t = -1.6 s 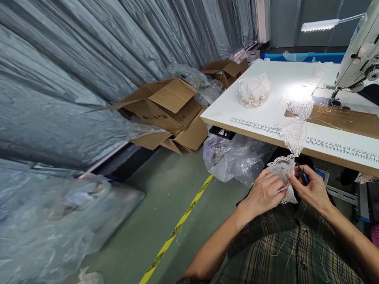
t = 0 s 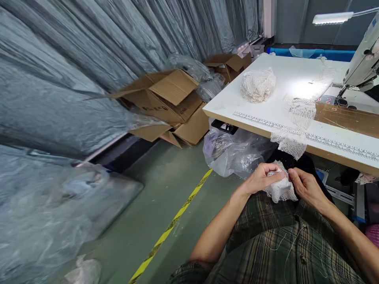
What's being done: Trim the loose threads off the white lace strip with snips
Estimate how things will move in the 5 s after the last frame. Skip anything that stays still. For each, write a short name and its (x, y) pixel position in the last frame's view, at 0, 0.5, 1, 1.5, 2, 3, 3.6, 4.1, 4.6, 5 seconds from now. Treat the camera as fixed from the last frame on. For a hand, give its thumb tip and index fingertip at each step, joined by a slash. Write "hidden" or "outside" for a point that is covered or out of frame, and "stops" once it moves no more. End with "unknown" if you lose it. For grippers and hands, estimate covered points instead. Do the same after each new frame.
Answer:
white lace strip: (281, 186) (281, 185) (278, 177) (281, 184) (280, 185) (280, 185) (277, 183) (279, 186) stops
blue-handled thread snips: (305, 169) (313, 166) (296, 198) (297, 169) (292, 169) (312, 161) (295, 200) (290, 172) (288, 172) (294, 184)
beige fabric piece: hidden hidden hidden (328, 54) (328, 54) (328, 54) (332, 65) stops
left hand: (289, 175)/(284, 180) (282, 181)/(282, 166) (267, 162)/(289, 159) (293, 172)/(291, 170) (292, 169)/(289, 173) (285, 177)/(284, 163) (290, 172)/(290, 162) (290, 175)/(286, 177) (290, 175)/(284, 177) (287, 171)/(285, 171)
right hand: (288, 170)/(292, 184) (298, 160)/(301, 155) (284, 197)/(290, 208) (302, 167)/(295, 180) (293, 164)/(291, 177) (296, 154)/(294, 154) (286, 203)/(283, 203) (290, 168)/(291, 182) (288, 171)/(292, 184) (284, 184)/(291, 187)

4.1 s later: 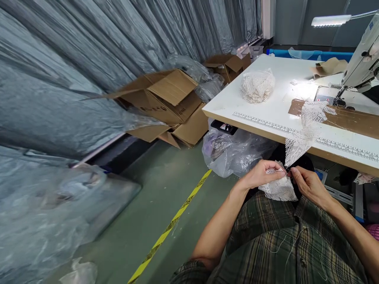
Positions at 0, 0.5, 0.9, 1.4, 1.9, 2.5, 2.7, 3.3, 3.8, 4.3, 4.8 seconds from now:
white lace strip: (279, 186) (278, 186) (276, 187) (281, 185) (283, 183) (282, 186) (280, 184) (279, 184) (279, 185) (278, 188) (286, 183)
blue-handled thread snips: (289, 172) (287, 172) (294, 184) (320, 182) (309, 168) (304, 178) (298, 168) (290, 163) (288, 163) (302, 178) (305, 166)
beige fabric piece: (330, 68) (330, 68) (330, 68) (324, 53) (293, 71) (289, 72) (289, 72) (289, 72) (289, 72) (289, 72) (293, 73)
left hand: (289, 175)/(285, 177) (289, 175)/(284, 177) (287, 171)/(284, 171) (295, 170)/(290, 173) (272, 179)/(278, 178) (293, 169)/(294, 170) (291, 167)/(287, 167) (288, 163)/(284, 166) (288, 163)/(284, 166) (292, 162)/(288, 151) (285, 181)/(285, 182)
right hand: (289, 168)/(290, 182) (288, 171)/(292, 184) (283, 184)/(291, 187) (304, 174)/(308, 182) (294, 164)/(296, 171) (291, 179)/(292, 184) (302, 164)/(294, 178) (292, 160)/(291, 174) (290, 160)/(292, 174) (291, 176)/(295, 181) (287, 167)/(291, 161)

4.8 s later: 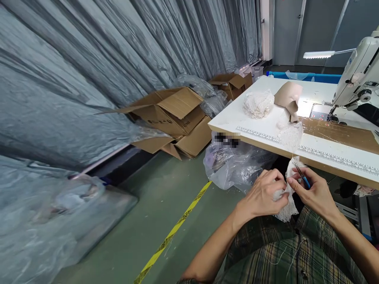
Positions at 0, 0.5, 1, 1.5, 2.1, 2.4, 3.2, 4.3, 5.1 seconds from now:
white lace strip: (287, 194) (278, 192) (278, 192) (279, 186) (281, 184) (284, 189) (286, 188) (281, 200) (287, 187)
blue-handled thread snips: (303, 177) (302, 182) (305, 172) (296, 147) hidden hidden hidden (319, 169) (314, 207)
beige fabric piece: (288, 98) (290, 111) (288, 120) (266, 119) (266, 119) (310, 102) (316, 106) (316, 106) (307, 120)
left hand: (285, 192)/(285, 194) (276, 163)/(280, 161) (289, 172)/(290, 171) (295, 165)/(295, 166) (299, 163)/(299, 174) (310, 171)/(308, 167) (303, 165)/(300, 171) (289, 180)/(288, 183) (298, 161)/(299, 160)
right hand: (287, 179)/(290, 173) (288, 183)/(286, 182) (293, 168)/(292, 158) (290, 147)/(288, 143) (289, 144)/(280, 146) (316, 125)/(309, 126) (303, 160)/(307, 177) (306, 161)/(310, 179) (295, 206)/(309, 221)

